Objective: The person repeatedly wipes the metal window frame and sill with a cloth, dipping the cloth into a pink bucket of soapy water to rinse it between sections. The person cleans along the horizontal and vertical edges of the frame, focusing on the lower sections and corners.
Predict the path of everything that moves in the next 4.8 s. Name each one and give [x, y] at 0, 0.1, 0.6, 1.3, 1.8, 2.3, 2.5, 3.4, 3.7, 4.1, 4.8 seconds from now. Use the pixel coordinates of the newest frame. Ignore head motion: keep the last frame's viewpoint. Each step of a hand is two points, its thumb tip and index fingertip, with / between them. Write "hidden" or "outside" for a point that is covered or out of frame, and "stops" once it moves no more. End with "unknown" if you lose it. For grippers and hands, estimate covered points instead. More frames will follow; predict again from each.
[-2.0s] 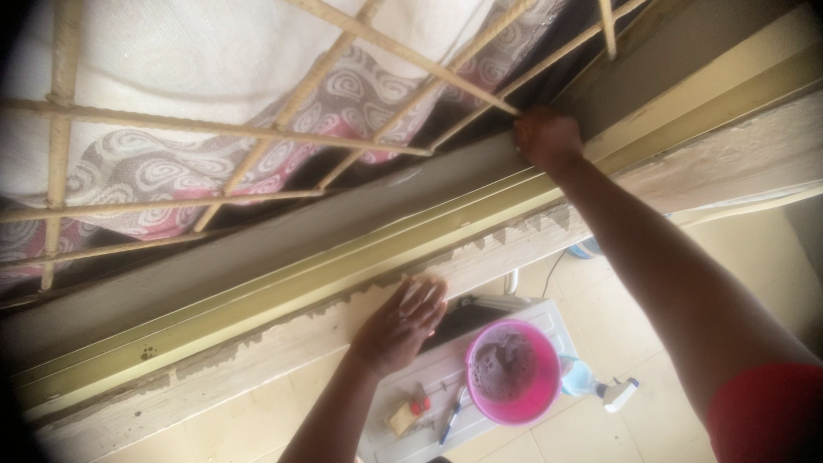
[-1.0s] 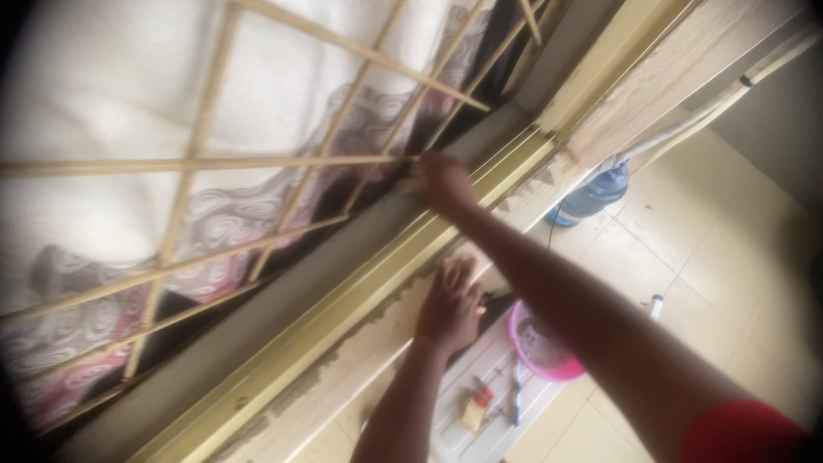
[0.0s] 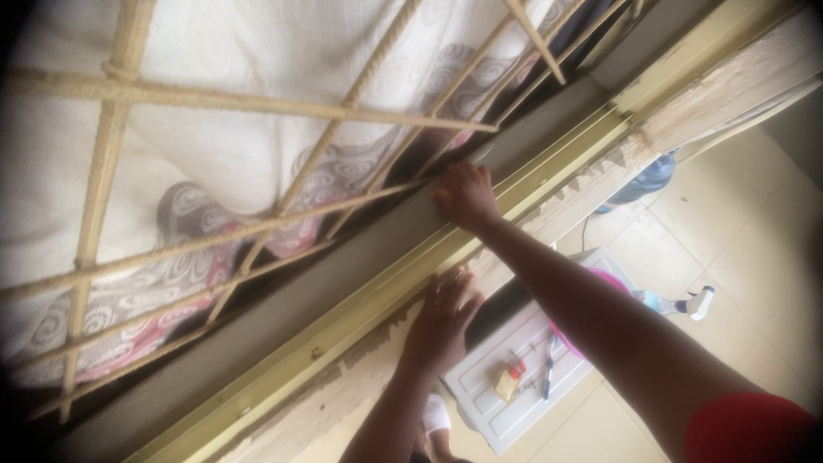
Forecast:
crumpled grey cloth: [441, 193] [447, 199] [411, 229] [400, 228] [343, 267] [347, 266] [300, 301] [283, 297] [205, 367] [255, 323] [111, 448]
left hand: [452, 317]/[480, 298] [454, 318]/[482, 298] [460, 322]/[487, 300] [466, 348]/[464, 334] [314, 439]/[303, 416] [317, 439]/[304, 411] [317, 438]/[303, 412] [315, 445]/[299, 421] [316, 442]/[300, 414] outside outside
right hand: [436, 195]/[441, 189] [442, 201]/[446, 196] [406, 236]/[415, 220] [393, 221]/[411, 215] [328, 270]/[345, 263] [333, 262]/[348, 260] [287, 299]/[303, 292] [276, 300]/[290, 294] [214, 364]/[209, 345] [250, 325]/[254, 304] [107, 446]/[103, 435]

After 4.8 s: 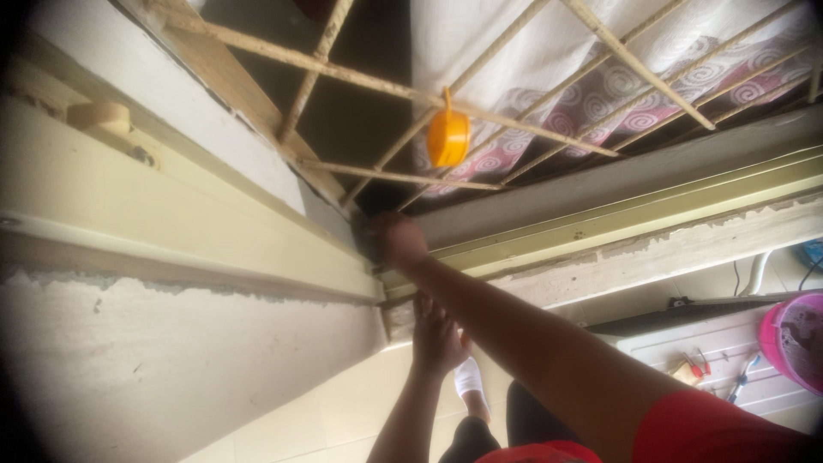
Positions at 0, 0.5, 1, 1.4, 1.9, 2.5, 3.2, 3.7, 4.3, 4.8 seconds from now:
crumpled grey cloth: [369, 238] [369, 238] [364, 226] [370, 215] [417, 257] [596, 376] [667, 383] [671, 392] [474, 366] [459, 361]
small brush with red band and thin handle: [691, 372] [691, 372] [691, 372] [691, 372] [691, 372] [691, 372] [656, 369] [771, 376] [442, 280] [438, 272]
left hand: [470, 325]/[463, 286] [470, 321]/[459, 281] [465, 327]/[462, 286] [465, 327]/[466, 298] [431, 346]/[418, 328] [589, 343]/[598, 346] [667, 360]/[659, 359] [667, 362]/[658, 354] [464, 345]/[467, 337] [449, 334]/[454, 330]
right hand: [369, 235]/[368, 226] [368, 248]/[362, 237] [363, 225]/[360, 224] [371, 216]/[363, 207] [409, 245]/[406, 233] [620, 357]/[615, 346] [668, 361]/[672, 360] [778, 365]/[758, 356] [439, 281]/[447, 275] [418, 261]/[424, 260]

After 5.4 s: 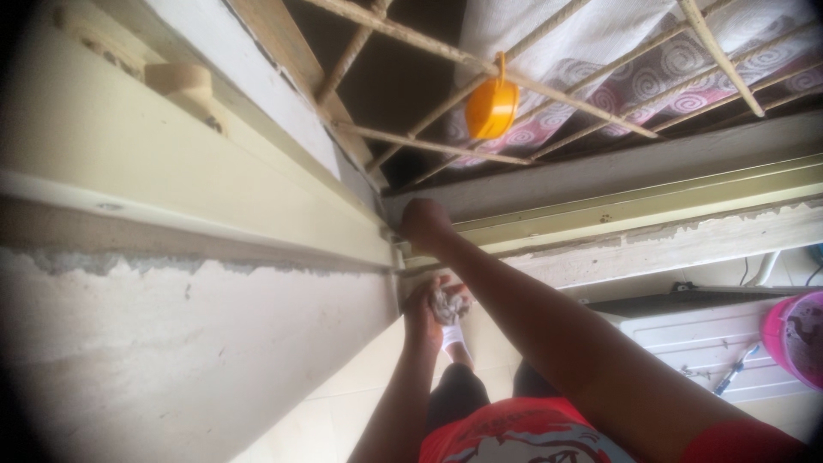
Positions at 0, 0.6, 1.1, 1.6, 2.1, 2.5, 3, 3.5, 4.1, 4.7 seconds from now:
crumpled grey cloth: [446, 304] [440, 285] [439, 286] [438, 336] [442, 382] [460, 344] [443, 317] stops
small brush with red band and thin handle: [404, 235] [404, 236] [405, 236] [439, 263] [491, 329] [492, 285] [441, 244] [393, 238] [411, 262] [427, 260]
left hand: [434, 282]/[443, 278] [425, 278]/[419, 259] [427, 281]/[419, 262] [422, 325]/[420, 304] [424, 376]/[418, 354] [441, 336]/[441, 319] [431, 294]/[435, 291] [429, 289]/[434, 287] [429, 289]/[431, 285] [434, 288]/[438, 287]
right hand: [401, 233]/[415, 229] [423, 242]/[410, 235] [421, 236]/[411, 234] [435, 268]/[441, 269] [496, 329]/[499, 330] [498, 283]/[497, 283] [437, 239]/[447, 244] [408, 229]/[410, 233] [387, 242]/[401, 236] [401, 231]/[403, 232]

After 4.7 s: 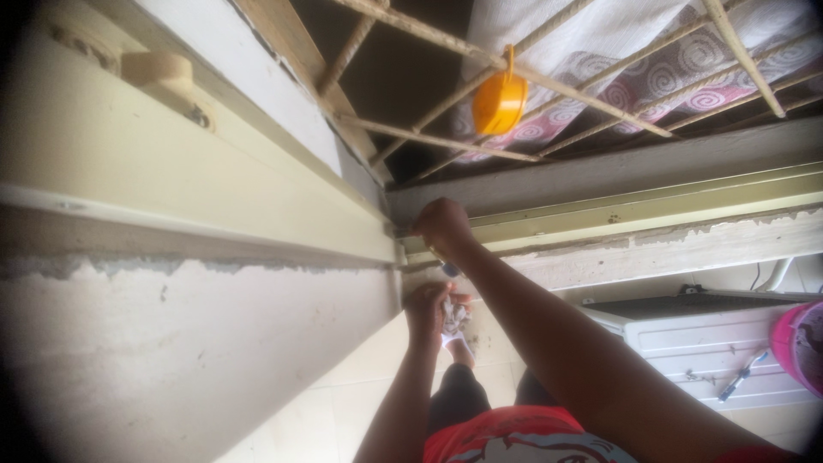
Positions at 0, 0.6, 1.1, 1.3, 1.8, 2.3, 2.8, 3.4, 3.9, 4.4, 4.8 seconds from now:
crumpled grey cloth: [453, 315] [443, 337] [447, 345] [442, 319] [450, 312] [448, 315] [450, 312] [441, 314] [445, 330] [447, 297] [453, 304]
small brush with red band and thin handle: [440, 257] [483, 279] [471, 300] [431, 241] [405, 238] [426, 258] [436, 257] [486, 269] [505, 304] [419, 214] [417, 220]
left hand: [447, 287]/[451, 286] [443, 312]/[445, 315] [440, 320]/[446, 323] [436, 296]/[441, 297] [441, 290]/[442, 292] [437, 292]/[440, 290] [439, 289]/[443, 288] [440, 290]/[443, 293] [446, 313]/[449, 310] [441, 272]/[446, 274] [449, 277]/[451, 284]
right hand: [414, 227]/[417, 229] [456, 258]/[461, 261] [478, 292]/[473, 303] [437, 233]/[433, 245] [411, 240]/[415, 240] [412, 233]/[411, 239] [413, 226]/[414, 235] [463, 246]/[464, 249] [506, 288]/[515, 305] [420, 214]/[422, 215] [418, 217]/[421, 220]

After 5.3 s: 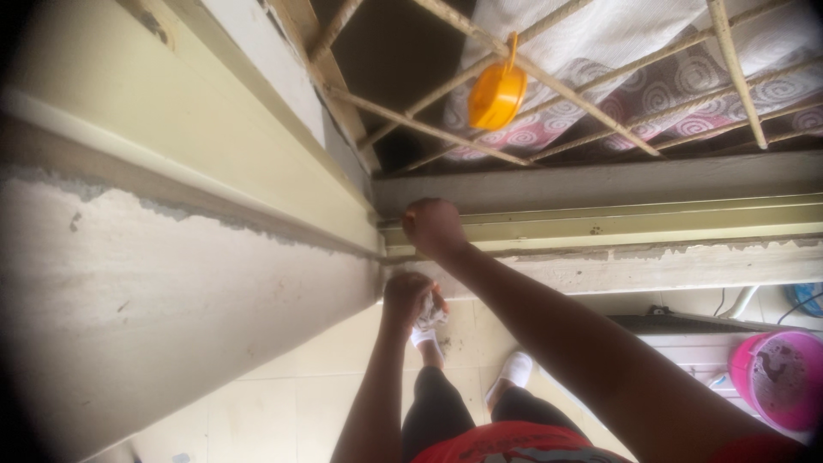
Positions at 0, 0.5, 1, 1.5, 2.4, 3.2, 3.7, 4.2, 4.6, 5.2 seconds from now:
crumpled grey cloth: [431, 313] [434, 317] [434, 320] [434, 316] [481, 340] [625, 367] [594, 364] [519, 329] [434, 254] [438, 250]
small brush with red band and thin handle: [408, 219] [405, 223] [422, 257] [427, 254] [560, 364] [642, 397] [734, 441] hidden hidden hidden
left hand: [428, 284]/[432, 288] [431, 287]/[434, 293] [433, 287]/[437, 290] [433, 287]/[436, 290] [482, 312]/[484, 314] [624, 337]/[623, 342] [577, 337]/[575, 333] [513, 333]/[514, 315] [433, 263]/[432, 248] [429, 255]/[418, 239]
right hand: [409, 217]/[409, 220] [411, 213]/[413, 220] [395, 226]/[404, 227] [405, 224]/[409, 227] [552, 356]/[553, 359] [640, 380]/[645, 377] [608, 377]/[620, 373] [524, 295]/[529, 290] [431, 238]/[419, 226] [426, 212]/[426, 209]

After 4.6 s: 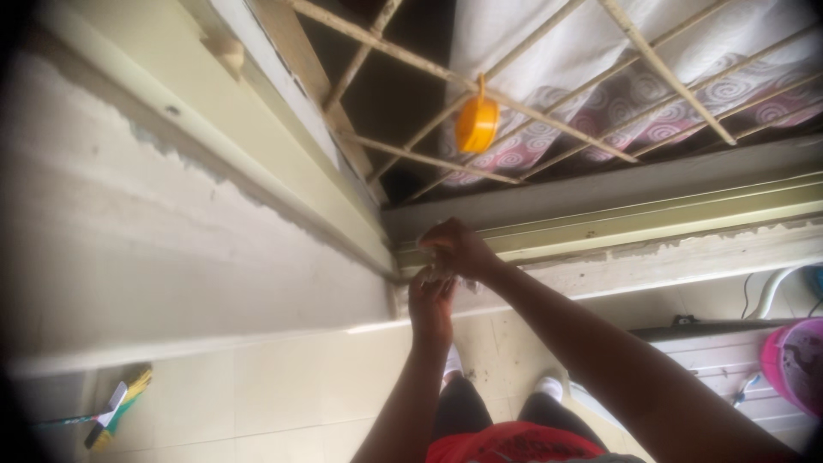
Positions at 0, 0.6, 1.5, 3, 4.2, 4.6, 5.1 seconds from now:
crumpled grey cloth: [440, 266] [444, 264] [445, 249] [426, 238] [433, 245] [441, 241] [449, 279]
left hand: [440, 274]/[438, 262] [437, 270]/[426, 258] [430, 252]/[419, 248] [419, 244]/[412, 236] [427, 242]/[412, 232] [443, 240]/[427, 227] [429, 284]/[435, 268]
right hand: [436, 253]/[425, 242] [429, 232]/[429, 228] [420, 221]/[419, 221] [428, 225]/[411, 221] [411, 235]/[411, 244] [432, 226]/[424, 235] [465, 286]/[452, 292]

